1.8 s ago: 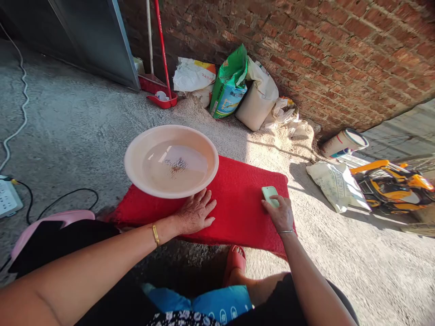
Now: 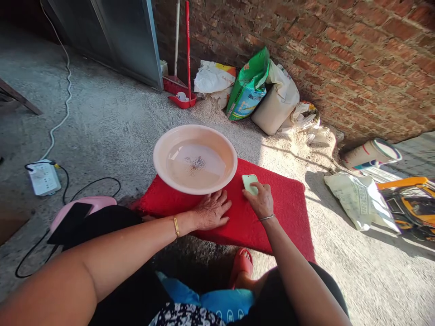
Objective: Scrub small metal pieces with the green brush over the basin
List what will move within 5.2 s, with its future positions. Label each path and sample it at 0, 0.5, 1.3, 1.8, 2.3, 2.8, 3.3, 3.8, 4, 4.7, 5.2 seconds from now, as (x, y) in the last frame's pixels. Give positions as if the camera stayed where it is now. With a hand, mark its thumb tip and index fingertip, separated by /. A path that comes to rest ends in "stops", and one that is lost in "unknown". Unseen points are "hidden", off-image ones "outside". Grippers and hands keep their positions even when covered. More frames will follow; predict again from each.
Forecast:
light green scrub brush: (251, 185) (244, 183) (239, 186) (246, 185) (252, 185) (259, 186) (267, 187) (272, 187) (271, 185) (279, 188) (283, 188)
right hand: (243, 190)/(248, 185) (236, 189)/(241, 186) (234, 192)/(239, 189) (241, 190)/(247, 188) (246, 189)/(252, 188) (253, 190)/(259, 188) (260, 191)/(266, 190) (263, 190)/(269, 189) (263, 190)/(269, 190) (269, 191)/(276, 190) (273, 191)/(280, 191)

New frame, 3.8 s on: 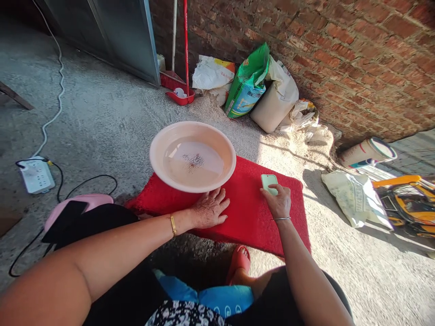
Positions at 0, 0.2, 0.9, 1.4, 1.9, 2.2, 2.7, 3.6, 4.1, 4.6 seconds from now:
light green scrub brush: (270, 185) (269, 184) (277, 186) (281, 187) (285, 185) (283, 188) (288, 188) (292, 189) (301, 193) (283, 228)
right hand: (261, 188)/(268, 187) (261, 188)/(267, 188) (267, 189)/(274, 188) (271, 189)/(278, 190) (275, 189)/(282, 189) (274, 191)/(281, 190) (277, 191)/(284, 191) (282, 192)/(289, 193) (291, 196)/(297, 197) (268, 233)/(273, 233)

